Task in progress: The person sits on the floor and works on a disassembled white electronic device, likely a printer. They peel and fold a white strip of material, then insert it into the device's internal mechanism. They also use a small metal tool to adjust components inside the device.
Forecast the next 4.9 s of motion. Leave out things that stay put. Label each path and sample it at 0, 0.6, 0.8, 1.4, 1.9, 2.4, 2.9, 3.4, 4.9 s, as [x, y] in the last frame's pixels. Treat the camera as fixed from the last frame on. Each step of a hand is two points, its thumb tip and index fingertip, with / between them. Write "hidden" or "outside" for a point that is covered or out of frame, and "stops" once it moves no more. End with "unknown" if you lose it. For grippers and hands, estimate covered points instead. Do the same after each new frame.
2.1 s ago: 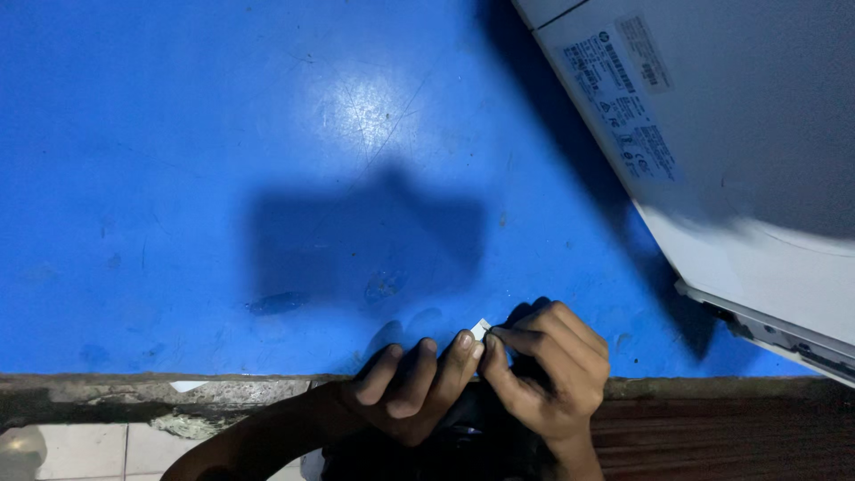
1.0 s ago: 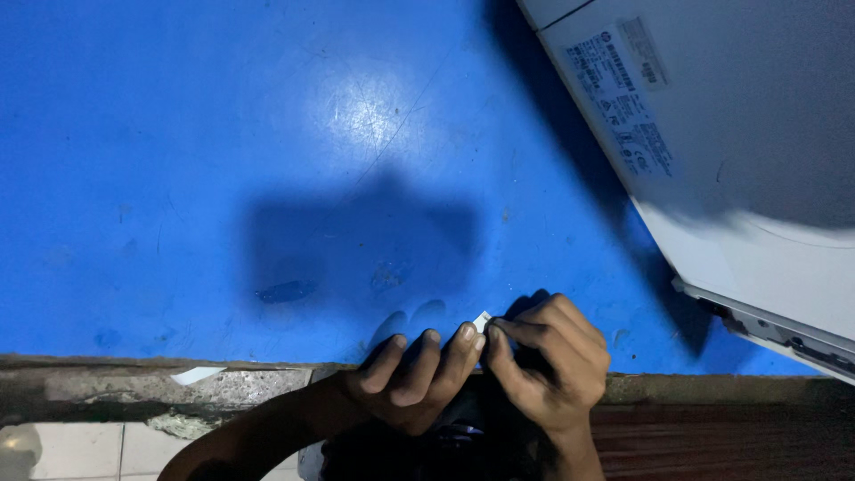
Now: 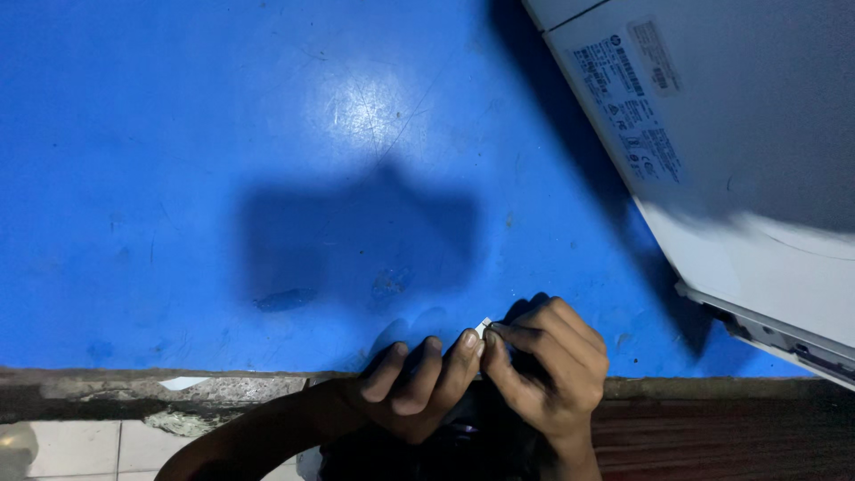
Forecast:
white flat ribbon cable: [482, 326] [483, 324] [483, 322] [433, 310] [458, 395] [510, 410] [525, 419] [530, 417] [439, 234]
small metal blade: [492, 325] [495, 321] [505, 311] [540, 324] [551, 342] [551, 342] [551, 342] [551, 342] [540, 317]
left hand: [475, 359]/[476, 335] [474, 359]/[477, 336] [475, 350]/[475, 330] [407, 340]/[419, 328] [491, 454]/[505, 453] outside outside outside [449, 318]/[448, 302]
right hand: [485, 332]/[502, 327] [493, 319]/[509, 318] [503, 309]/[518, 308] [531, 303]/[554, 284] [521, 396]/[515, 377] [531, 447]/[551, 430] [546, 464]/[567, 451] [549, 463]/[568, 448] [533, 340]/[546, 331]

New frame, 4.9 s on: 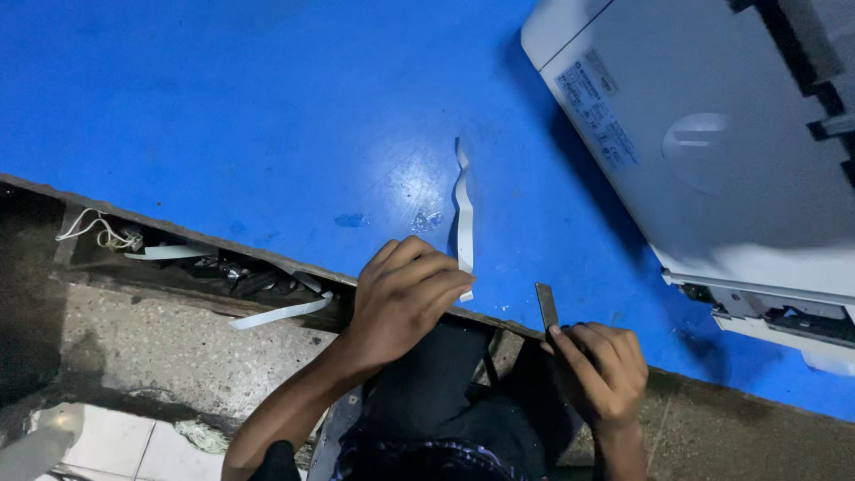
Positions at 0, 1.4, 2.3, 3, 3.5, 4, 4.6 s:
white flat ribbon cable: [465, 220] [451, 218] [450, 234] [450, 239] [449, 243] [450, 241] [453, 231]
small metal blade: [548, 309] [537, 269] hidden hidden hidden hidden hidden
left hand: [468, 293]/[468, 277] [476, 318]/[478, 272] [447, 331]/[459, 303] [454, 338]/[456, 309] [456, 325]/[458, 306] [456, 326]/[457, 303] [463, 327]/[466, 301]
right hand: [544, 341]/[555, 328] [558, 295]/[559, 267] [501, 313]/[491, 288] [492, 324]/[491, 300] stops

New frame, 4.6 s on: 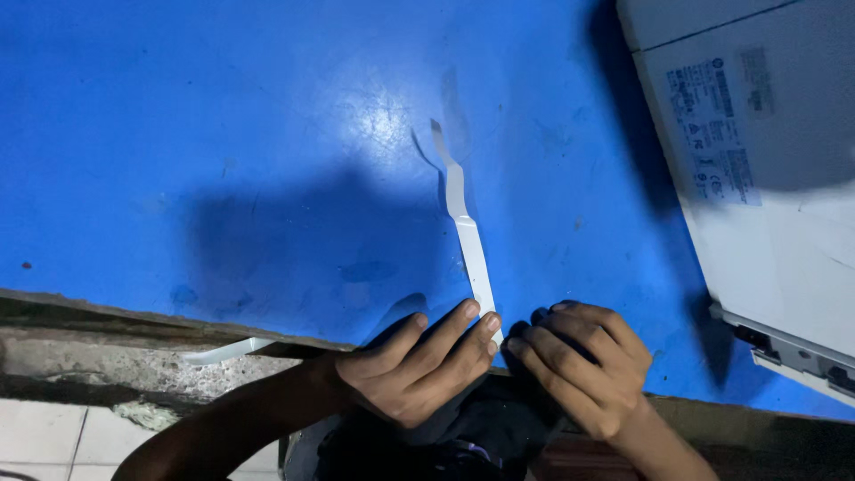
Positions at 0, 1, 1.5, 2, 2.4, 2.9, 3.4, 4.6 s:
white flat ribbon cable: [469, 240] [469, 241] [471, 245] [472, 242] [469, 241] [463, 232] [453, 265] [492, 256]
small metal blade: hidden hidden hidden hidden hidden hidden [545, 345] [524, 349]
left hand: [482, 361]/[486, 331] [467, 368]/[483, 326] [471, 364]/[485, 328] [470, 360]/[483, 328] [471, 354]/[482, 324] [471, 353]/[479, 323] [478, 352]/[477, 342] [510, 344]/[511, 333]
right hand: [518, 352]/[518, 334] [509, 347]/[514, 337] [510, 356]/[507, 344] [514, 347]/[511, 337] [511, 357]/[508, 341] [526, 340]/[532, 323] [544, 346]/[576, 330] [525, 344]/[539, 324]

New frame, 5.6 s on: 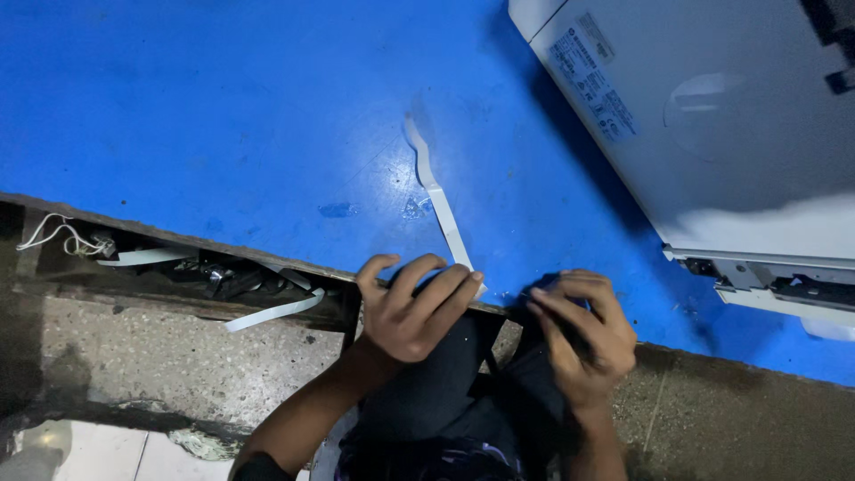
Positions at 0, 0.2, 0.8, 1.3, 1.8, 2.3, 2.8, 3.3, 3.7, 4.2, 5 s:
white flat ribbon cable: [442, 210] [458, 217] [474, 229] [471, 244] [474, 241] [475, 240] [477, 241] [474, 230] [475, 232] [477, 230] [480, 238]
small metal blade: [530, 297] [519, 301] [483, 313] [490, 320] [492, 325] [495, 329] [494, 324] [493, 323] [495, 318] [492, 321] hidden
left hand: [474, 291]/[475, 274] [466, 316]/[468, 284] [461, 339]/[472, 312] [470, 342]/[466, 317] [473, 340]/[461, 318] [478, 335]/[467, 312] [475, 338]/[470, 315] [472, 336]/[476, 310] [466, 341]/[472, 311] [471, 338]/[474, 313] [478, 336]/[470, 311]
right hand: [531, 302]/[542, 286] [514, 304]/[505, 286] [497, 318]/[499, 299] [499, 327]/[503, 309] [498, 330]/[504, 315] [503, 333]/[508, 319] [502, 329]/[508, 316] [498, 330]/[504, 317] [500, 330]/[509, 314] [493, 325]/[503, 314] [496, 331]/[501, 322]

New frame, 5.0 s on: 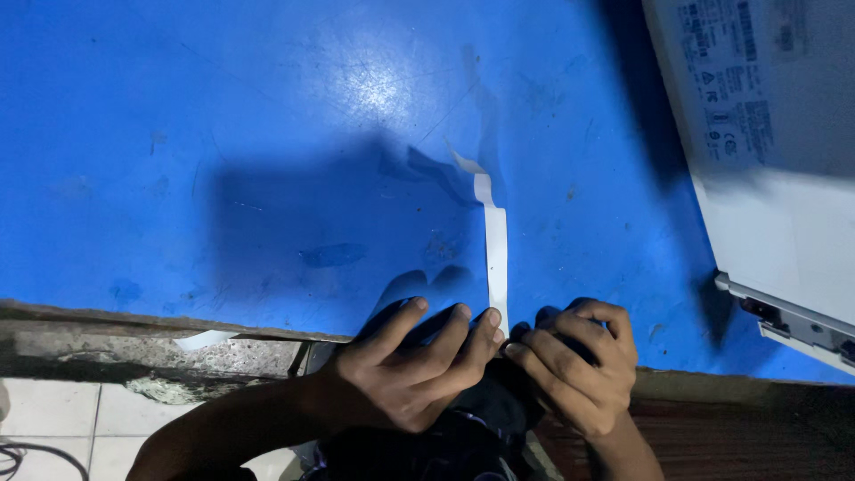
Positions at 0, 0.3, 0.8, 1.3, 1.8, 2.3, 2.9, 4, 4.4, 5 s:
white flat ribbon cable: [497, 238] [496, 233] [497, 224] [499, 229] [502, 219] [500, 231] [499, 232] [492, 231] [485, 234] [481, 237]
left hand: [490, 360]/[482, 330] [489, 365]/[485, 325] [488, 370]/[484, 324] [486, 361]/[488, 323] [494, 358]/[488, 319] [488, 356]/[491, 323] [490, 354]/[491, 321] [486, 355]/[487, 327] [483, 354]/[489, 327] [476, 349]/[478, 322]
right hand: [508, 349]/[515, 341] [511, 337]/[517, 330] [508, 344]/[519, 334] [509, 342]/[521, 329] [510, 341]/[523, 327] [507, 342]/[519, 328] [507, 337]/[520, 331] [521, 344]/[533, 330] [505, 350]/[511, 337] [519, 361]/[524, 336]

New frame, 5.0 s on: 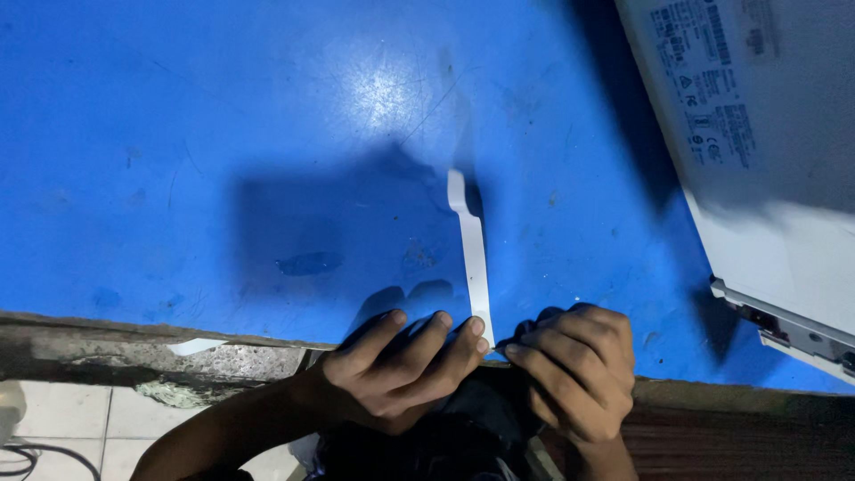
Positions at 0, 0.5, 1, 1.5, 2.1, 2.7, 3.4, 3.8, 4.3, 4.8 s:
right hand: [510, 368]/[515, 343] [502, 367]/[511, 341] [505, 356]/[516, 341] [502, 352]/[512, 343] [504, 341]/[520, 341] [501, 340]/[517, 340] [501, 343]/[515, 340] [504, 350]/[516, 337] [503, 364]/[508, 339] [496, 352]/[503, 340]

